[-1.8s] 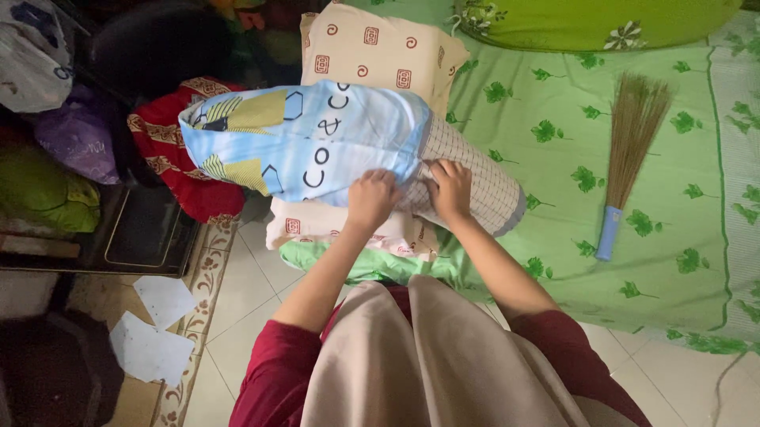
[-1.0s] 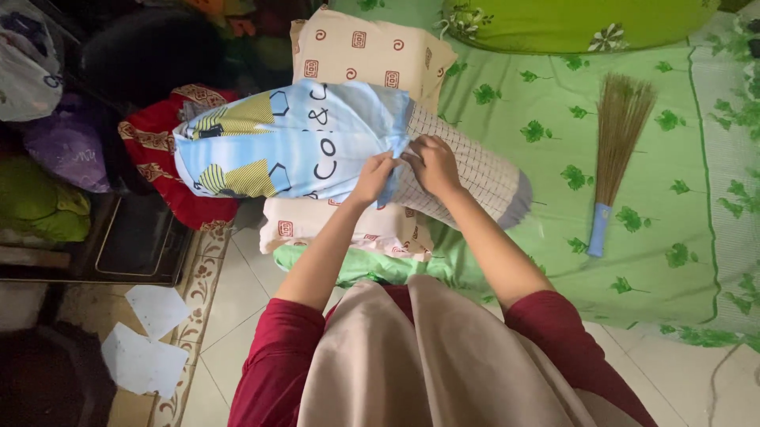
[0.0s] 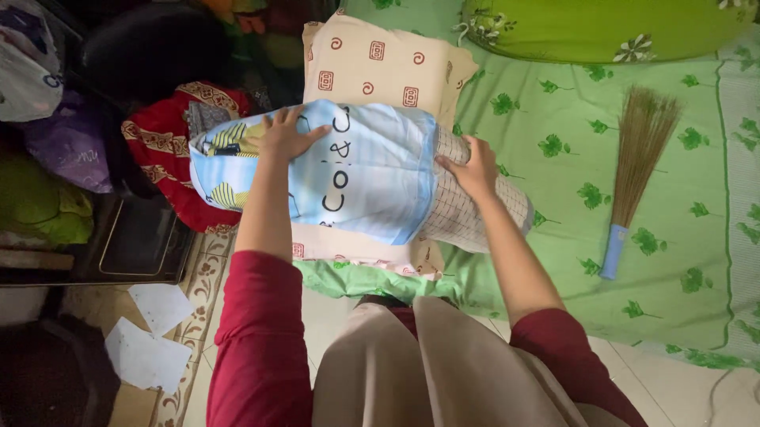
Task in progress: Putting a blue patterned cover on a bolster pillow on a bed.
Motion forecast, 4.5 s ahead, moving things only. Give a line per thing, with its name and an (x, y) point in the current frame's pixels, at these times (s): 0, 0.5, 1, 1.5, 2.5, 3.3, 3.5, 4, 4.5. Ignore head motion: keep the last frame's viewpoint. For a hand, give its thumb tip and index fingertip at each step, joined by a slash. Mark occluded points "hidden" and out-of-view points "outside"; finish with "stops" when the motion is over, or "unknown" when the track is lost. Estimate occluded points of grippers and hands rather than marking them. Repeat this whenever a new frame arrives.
blue patterned bolster cover: (316, 166) (317, 168) (274, 94) (300, 139) (282, 149) (304, 146) (305, 144) (311, 150) (314, 147)
checked bolster pillow with gray end: (473, 199) (472, 207) (526, 94) (468, 157) (456, 171) (455, 171) (454, 176) (459, 192) (464, 185)
left hand: (327, 131)/(299, 106) (345, 138)/(321, 118) (287, 101)/(255, 87) (368, 178)/(357, 159) (400, 150)/(394, 157) (409, 151)/(406, 123) (397, 110)/(388, 80) (439, 152)/(428, 156) (414, 117)/(408, 113)
right hand: (437, 159)/(463, 135) (446, 152)/(458, 164) (480, 99)/(498, 111) (419, 184)/(439, 156) (393, 184)/(396, 166) (428, 164)/(459, 126) (427, 172)/(460, 143) (432, 169)/(441, 166) (439, 167)/(457, 143)

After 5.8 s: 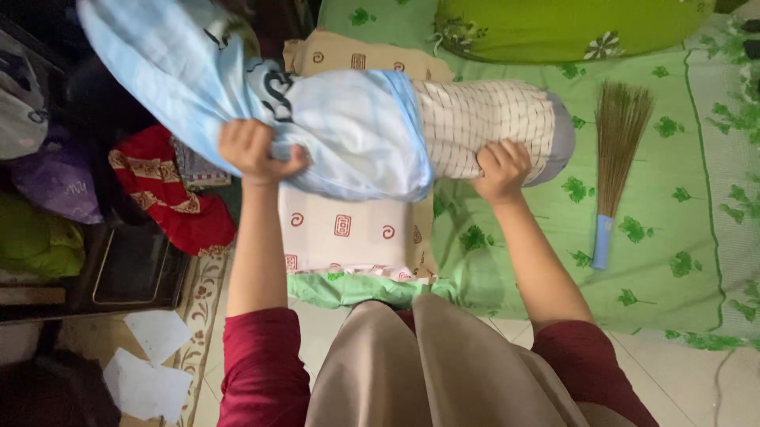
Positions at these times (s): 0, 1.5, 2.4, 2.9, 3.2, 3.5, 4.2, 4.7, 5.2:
blue patterned bolster cover: (273, 119) (299, 146) (303, 145) (308, 145) (298, 152) (299, 154) (309, 154) (310, 160) (295, 106)
checked bolster pillow with gray end: (487, 130) (462, 170) (464, 186) (462, 192) (452, 191) (452, 190) (459, 196) (461, 206) (500, 148)
left hand: (298, 136)/(272, 141) (419, 155)/(405, 154) (417, 116)/(408, 119) (416, 135)/(424, 130) (373, 157)/(363, 130) (373, 165)/(362, 137) (349, 130)/(324, 93) (343, 149)/(319, 97) (300, 94)/(281, 63)
right hand: (474, 163)/(481, 159) (418, 184)/(422, 159) (418, 180)/(440, 146) (429, 181)/(442, 152) (416, 170)/(424, 161) (423, 162)/(428, 166) (433, 164)/(444, 154) (425, 179)/(431, 145) (441, 148)/(458, 139)

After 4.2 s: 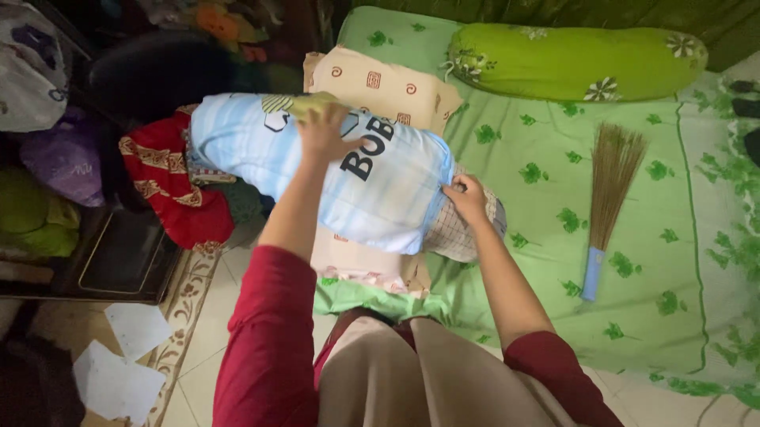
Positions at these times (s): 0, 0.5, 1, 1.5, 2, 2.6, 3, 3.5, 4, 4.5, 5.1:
blue patterned bolster cover: (327, 166) (328, 171) (325, 119) (301, 163) (299, 176) (297, 177) (300, 181) (300, 181) (298, 182) (302, 181) (307, 188)
checked bolster pillow with gray end: (465, 219) (468, 229) (512, 176) (473, 206) (438, 186) (439, 194) (448, 203) (448, 199) (445, 206) (450, 212) (440, 222)
left hand: (368, 147)/(348, 110) (361, 164)/(343, 114) (332, 108)/(319, 79) (319, 205)/(318, 190) (360, 196)/(348, 178) (365, 181)/(355, 186) (399, 196)/(389, 202) (399, 190)/(387, 192) (404, 185)/(383, 178) (408, 185)/(403, 191) (422, 180)/(400, 166)
right hand: (443, 186)/(454, 178) (436, 200)/(443, 169) (455, 172)/(472, 165) (428, 236)/(443, 222) (388, 228)/(392, 211) (409, 193)/(412, 176) (399, 204)/(413, 190) (401, 212)/(429, 174) (406, 208)/(411, 200) (409, 216)/(414, 211) (432, 209)/(461, 196)

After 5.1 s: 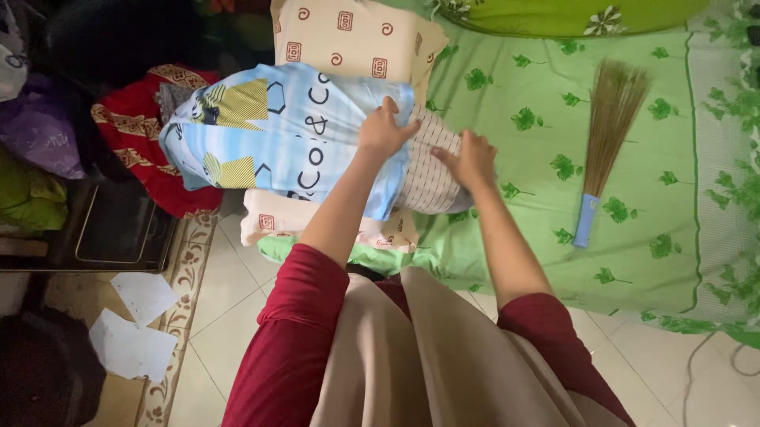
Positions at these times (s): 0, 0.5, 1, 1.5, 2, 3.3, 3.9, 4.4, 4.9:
blue patterned bolster cover: (293, 136) (307, 134) (304, 132) (299, 129) (308, 127) (310, 144) (303, 136) (318, 153) (315, 165)
checked bolster pillow with gray end: (439, 166) (458, 175) (456, 167) (456, 154) (462, 157) (450, 195) (440, 183) (453, 193) (463, 198)
left hand: (417, 120)/(393, 107) (442, 126)/(436, 128) (412, 190)/(405, 162) (395, 177)/(386, 178) (418, 159)/(411, 167) (445, 140)/(438, 140) (390, 143)/(393, 133) (319, 85)/(292, 78) (304, 93)/(285, 105)
right hand: (430, 152)/(461, 136) (438, 138)/(451, 140) (443, 167)/(447, 158) (421, 180)/(430, 154) (413, 165)/(427, 153) (437, 184)/(443, 150) (409, 124)/(431, 112) (418, 137)/(417, 119) (419, 151)/(426, 142)

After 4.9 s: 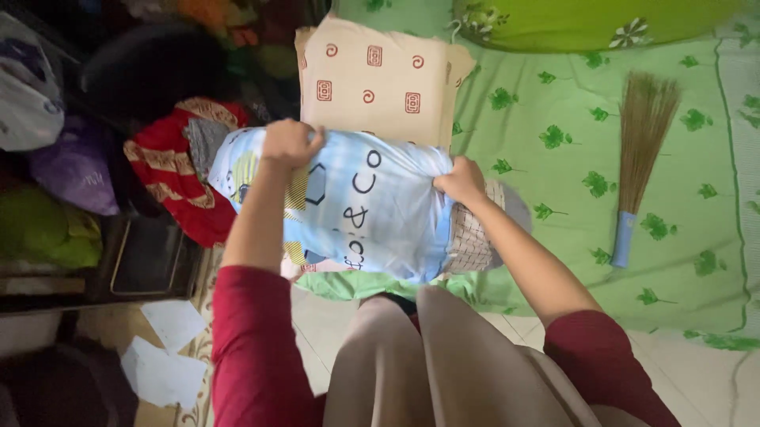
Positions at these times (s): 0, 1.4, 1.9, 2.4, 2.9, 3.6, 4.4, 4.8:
blue patterned bolster cover: (335, 199) (308, 131) (318, 129) (336, 135) (339, 134) (341, 138) stops
checked bolster pillow with gray end: (484, 228) (475, 143) (472, 164) (490, 168) (487, 172) (480, 198) (493, 184) (481, 182)
left hand: (323, 130)/(304, 142) (401, 149)/(393, 142) (429, 167)/(410, 165) (457, 178)/(451, 174) (470, 148)/(449, 138) (480, 149)/(470, 148) (469, 200)/(452, 187) (449, 198)/(443, 183)
right hand: (437, 182)/(444, 172) (422, 191)/(424, 176) (453, 182)/(473, 147) (455, 179)/(456, 161) (474, 170)/(499, 145) (478, 161)/(487, 167) (461, 216)/(500, 178) (455, 206)/(489, 169)

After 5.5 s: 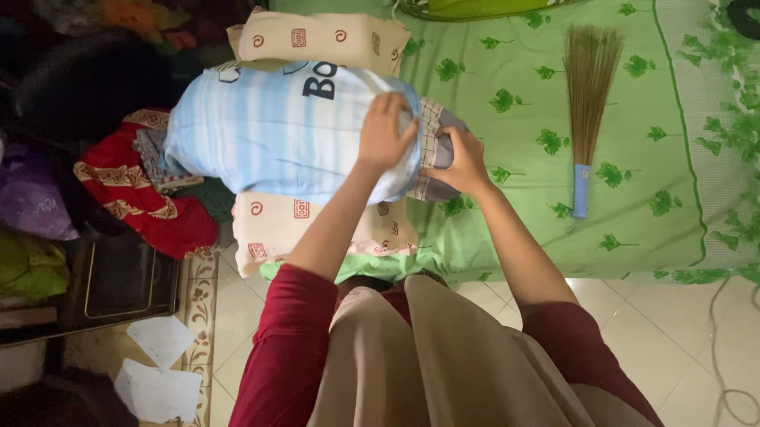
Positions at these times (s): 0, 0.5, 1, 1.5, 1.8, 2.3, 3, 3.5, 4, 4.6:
blue patterned bolster cover: (293, 133) (301, 137) (300, 143) (309, 144) (305, 143) (299, 143) (306, 157) (294, 164) (274, 140) (236, 111)
checked bolster pillow with gray end: (442, 152) (450, 179) (443, 188) (457, 179) (457, 163) (461, 177) (461, 174) (452, 191) (439, 130) (424, 137)
left hand: (416, 121)/(404, 113) (432, 114)/(406, 117) (440, 114)/(432, 120) (441, 125)/(440, 127) (392, 122)/(385, 102) (310, 128)/(290, 102) (276, 110)/(260, 104) (292, 150)/(280, 93) (241, 85)/(209, 81) (287, 112)/(271, 87)
right hand: (423, 174)/(441, 132) (439, 143)/(459, 134) (430, 149)/(441, 143) (462, 137)/(470, 136) (423, 153)/(436, 145) (445, 127)/(451, 122) (379, 119)/(407, 111) (385, 162)/(408, 160) (352, 124)/(380, 128) (363, 169)/(369, 160)

